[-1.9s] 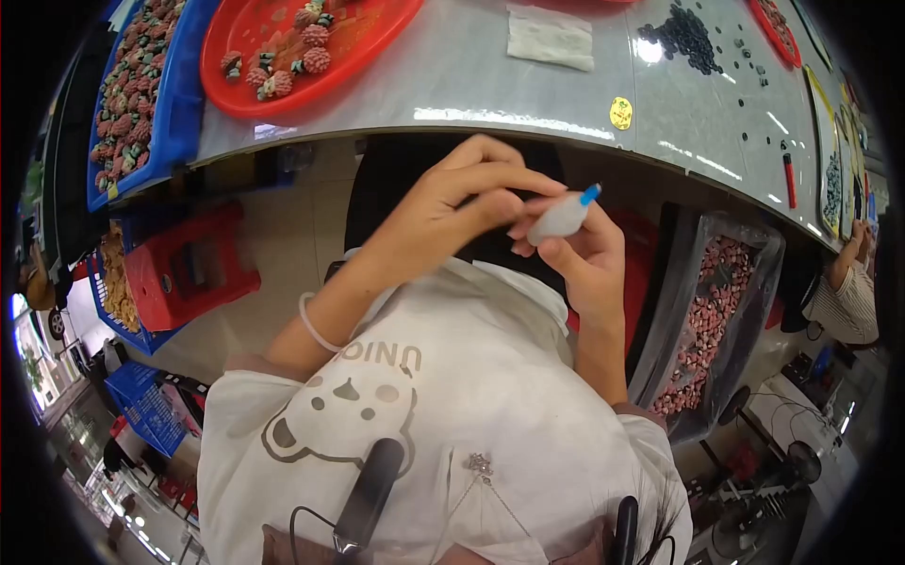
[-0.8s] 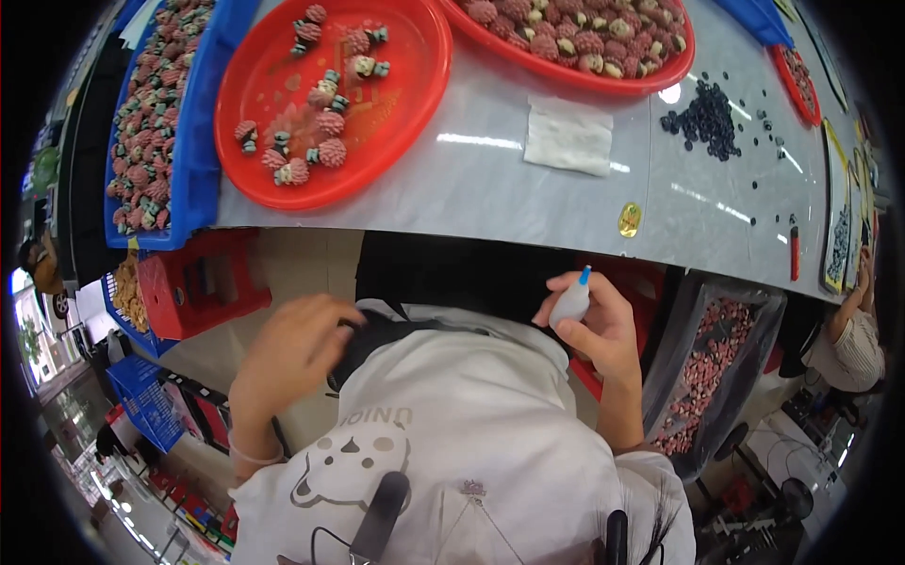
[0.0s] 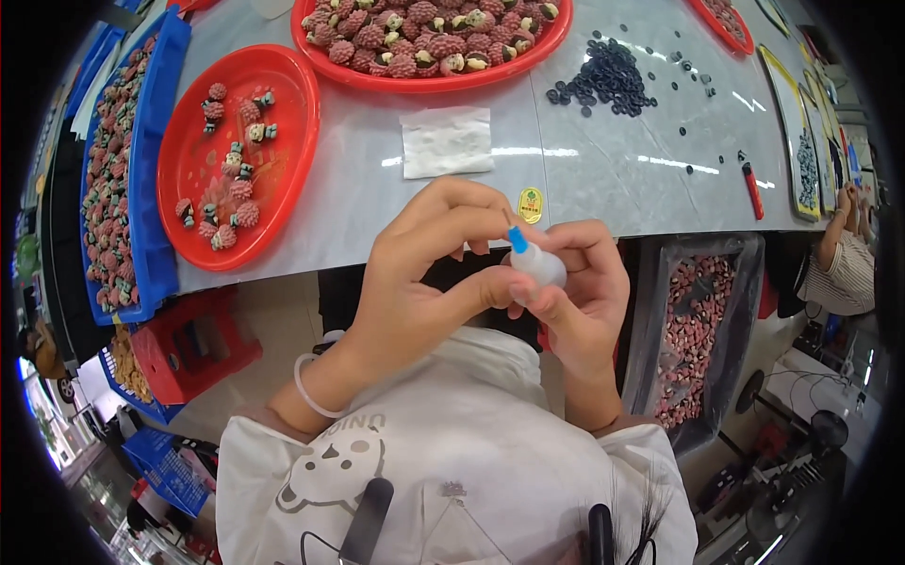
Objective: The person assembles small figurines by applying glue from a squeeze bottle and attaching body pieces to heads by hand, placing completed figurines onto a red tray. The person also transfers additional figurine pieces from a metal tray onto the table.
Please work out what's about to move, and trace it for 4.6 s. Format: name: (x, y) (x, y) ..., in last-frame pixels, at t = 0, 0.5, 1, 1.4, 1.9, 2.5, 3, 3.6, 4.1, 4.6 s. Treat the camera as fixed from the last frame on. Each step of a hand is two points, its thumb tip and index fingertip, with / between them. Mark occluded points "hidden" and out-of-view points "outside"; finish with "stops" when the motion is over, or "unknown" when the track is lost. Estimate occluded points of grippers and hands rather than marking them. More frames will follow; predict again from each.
glue squeeze bottle with blue nozzle: (537, 263) (555, 263) (653, 201) (680, 248) (620, 174) (580, 165) (643, 163) (553, 137) stops
pink figurine head: hidden hidden hidden (449, 200) (459, 179) (444, 151) (445, 144) (463, 183) (464, 182) (478, 191)
small grey-blue figurine body: hidden hidden hidden hidden hidden hidden hidden hidden (714, 103) (617, 189)
left hand: (530, 292)/(519, 242) (522, 255)/(522, 202) (470, 22)/(471, 9) (475, 197)/(462, 165) (452, 196)/(465, 163) (467, 192)/(472, 161) (465, 189)/(467, 162) (448, 203)/(459, 178) (453, 204)/(463, 179) (466, 213)/(486, 182)
right hand: (532, 296)/(547, 238) (580, 280)/(555, 234) (650, 214)/(634, 183) (670, 265)/(668, 223) (681, 193)/(644, 152) (637, 206)/(645, 149) (684, 205)/(679, 161) (711, 140)/(716, 125) (728, 108)/(729, 95) (661, 203)/(626, 183)

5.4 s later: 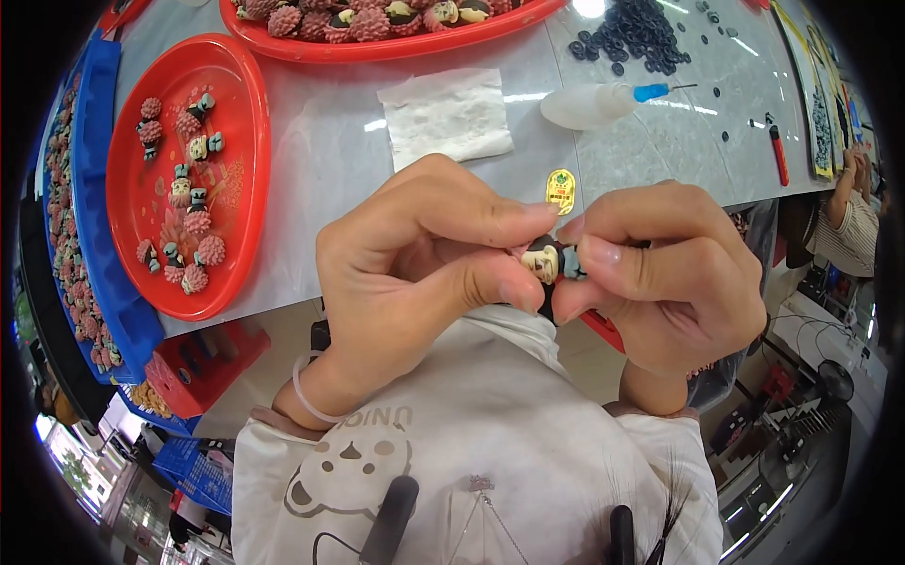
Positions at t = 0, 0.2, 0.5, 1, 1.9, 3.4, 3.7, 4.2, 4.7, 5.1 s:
glue squeeze bottle with blue nozzle: (591, 106) (591, 106) (591, 106) (712, 170) (711, 166) (603, 110) stops
pink figurine head: (539, 263) (501, 236) hidden hidden (167, 89) stops
pink figurine head: hidden hidden hidden hidden (507, 189) (516, 205) (523, 199) hidden hidden hidden
small grey-blue figurine body: (571, 263) hidden hidden hidden (181, 77) stops
left hand: (536, 320)/(519, 212) (534, 290)/(524, 184) (184, 163)/(185, 102) outside (523, 205)/(507, 153) (509, 230)/(520, 176) (522, 219)/(532, 175) (570, 200)/(571, 157) (577, 193)/(576, 150) (581, 216)/(580, 174)
right hand: (536, 297)/(594, 251) (523, 313)/(551, 248) (592, 166)/(627, 97) (739, 179)/(708, 132) (772, 194)/(718, 115) (729, 82)/(730, 61) (721, 24)/(721, 11) (749, 35)/(744, 24) (773, 100)/(767, 83) (764, 177)/(760, 146)

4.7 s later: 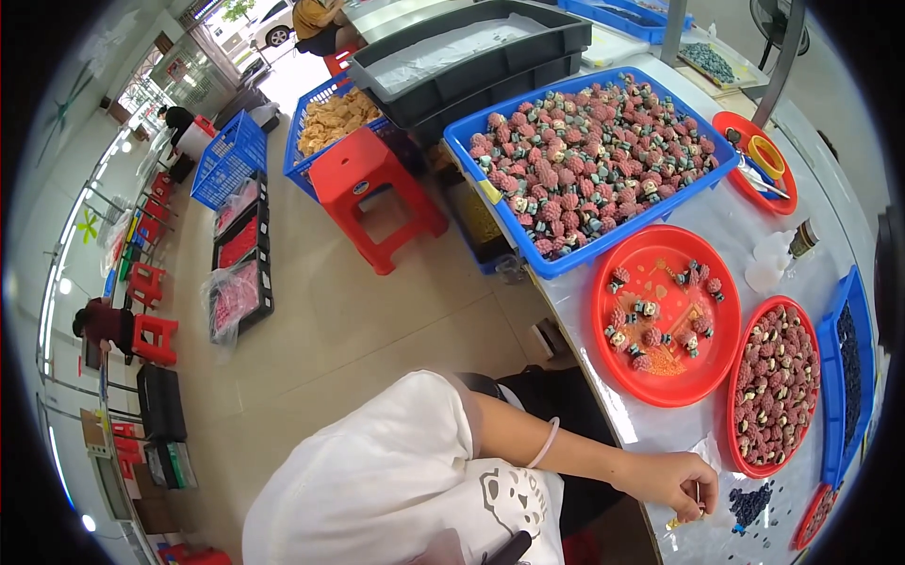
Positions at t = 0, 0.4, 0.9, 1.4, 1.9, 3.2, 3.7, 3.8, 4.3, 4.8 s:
glue squeeze bottle with blue nozzle: (717, 508) (717, 508) (717, 508) (717, 508) (717, 508) (715, 510) (723, 552) (725, 546) (719, 546) (725, 513)
pink figurine head: hidden hidden hidden hidden hidden (746, 424) (702, 495) stops
small grey-blue figurine body: hidden hidden outside (687, 525) (688, 505) hidden hidden hidden hidden hidden
left hand: (691, 518)/(704, 508) (687, 523)/(699, 514) (687, 511)/(698, 501) (693, 517)/(696, 502) (682, 512)/(704, 496) (753, 422)/(756, 410) (705, 500)/(707, 486) (706, 500)/(707, 485) (708, 499)/(704, 485) (698, 494)/(701, 486)
right hand: outside outside outside (675, 530)/(693, 532) (671, 523)/(690, 521) (703, 513)/(726, 501) outside/(730, 552) outside/(734, 546) outside/(732, 564) (704, 519)/(728, 521)

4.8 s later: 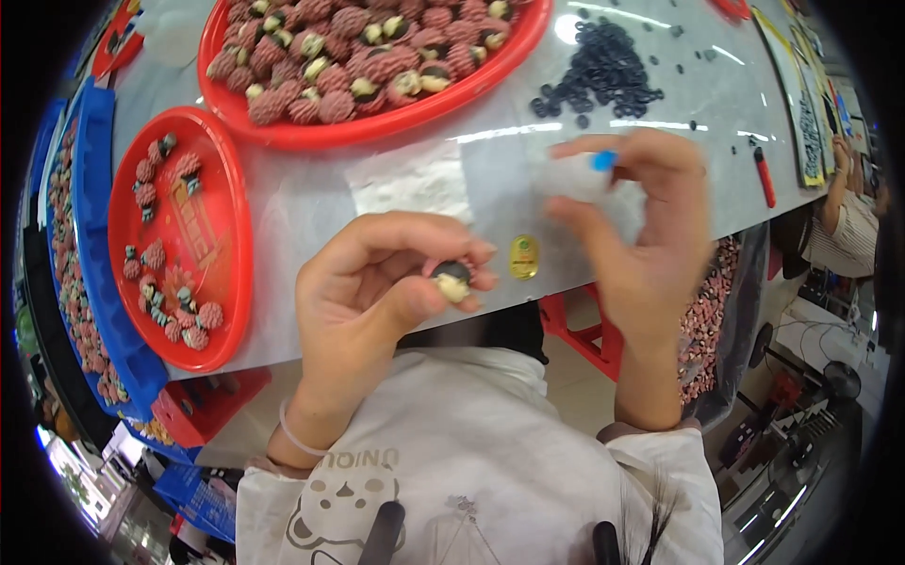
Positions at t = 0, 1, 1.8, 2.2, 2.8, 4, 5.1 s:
glue squeeze bottle with blue nozzle: (577, 175) (533, 173) (533, 173) (533, 173) (533, 173) (521, 185) (608, 330)
pink figurine head: (450, 280) (461, 298) (495, 373) (491, 368) (146, 278) hidden hidden
pink figurine head: hidden hidden hidden hidden hidden (304, 200) (430, 279)
small grey-blue figurine body: hidden (711, 54) (594, 361) (537, 360) (157, 267) hidden hidden
left hand: (435, 292)/(450, 239) (459, 306)/(461, 258) (475, 419)/(475, 293) (488, 435)/(475, 322) (188, 279)/(176, 229) (314, 191)/(293, 127) (435, 309)/(435, 226)
right hand: (574, 197)/(613, 155) (725, 63)/(716, 35) (610, 399)/(624, 305) (519, 390)/(562, 367) (576, 332)/(593, 280) (539, 204)/(546, 141) (646, 376)/(681, 229)

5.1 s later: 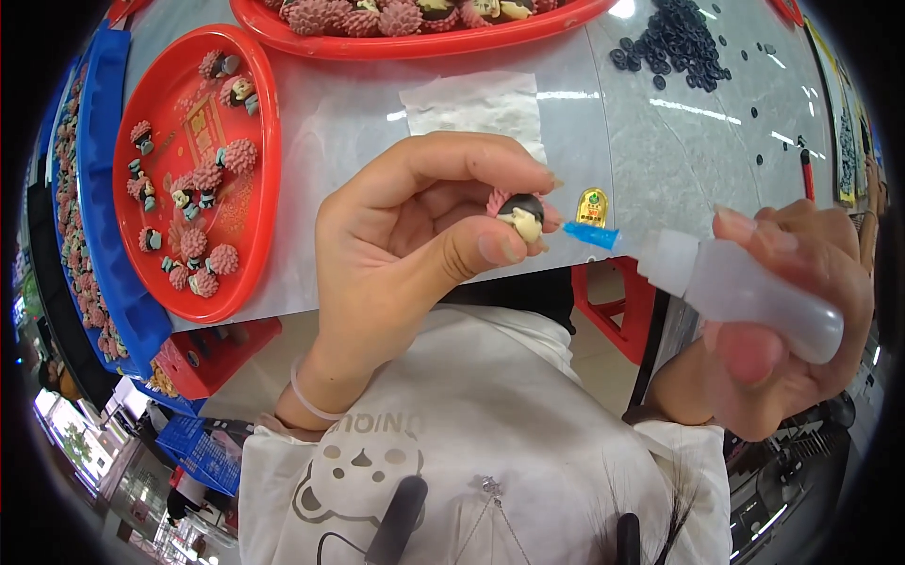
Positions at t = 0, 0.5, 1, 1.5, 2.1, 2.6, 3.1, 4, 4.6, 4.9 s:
glue squeeze bottle with blue nozzle: (742, 290) (750, 165) (643, 128) stops
pink figurine head: (518, 216) (527, 215) (520, 218) (514, 230) (595, 295) (587, 301) (522, 261) hidden hidden hidden
small grey-blue figurine body: hidden hidden hidden (806, 154) (678, 294) (619, 300) (541, 271) hidden hidden hidden
left hand: (535, 249)/(517, 160) (536, 247)/(516, 165) (529, 246)/(500, 176) (506, 259)/(511, 192) (613, 337)/(576, 206) (598, 364)/(570, 241) (570, 338)/(549, 202) (197, 188)/(169, 141) (396, 260)/(425, 227) (399, 244)/(430, 217)
right hand: (743, 350)/(773, 204) (730, 202)/(761, 150) (793, 73)/(794, 59) (822, 167)/(803, 124) (672, 331)/(712, 259) (599, 317)/(654, 309) (555, 319)/(578, 273) (802, 238)/(807, 226) (835, 185)/(833, 195) (834, 186)/(830, 192)

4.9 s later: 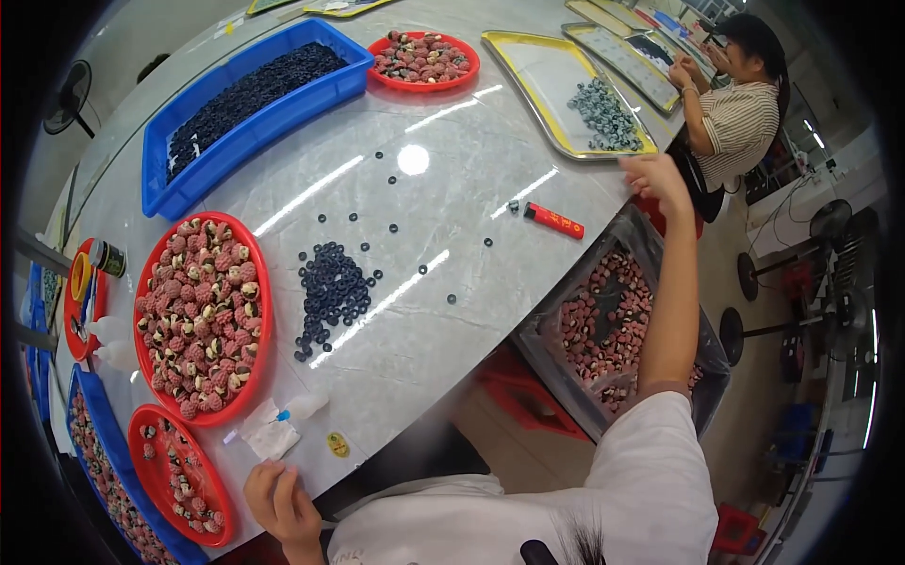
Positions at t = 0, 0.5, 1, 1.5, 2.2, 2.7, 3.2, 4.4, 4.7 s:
metal tray with yellow lining: (568, 96) (563, 97) (553, 113) (537, 121) (539, 127) stops
right hand: (628, 155)/(632, 163) (594, 92)/(597, 90) (562, 121)/(576, 111) (550, 130)/(557, 113) (552, 126)/(558, 109) (547, 151)/(551, 126) (383, 201)/(390, 151) (422, 296)/(409, 271) (323, 406)/(304, 377)

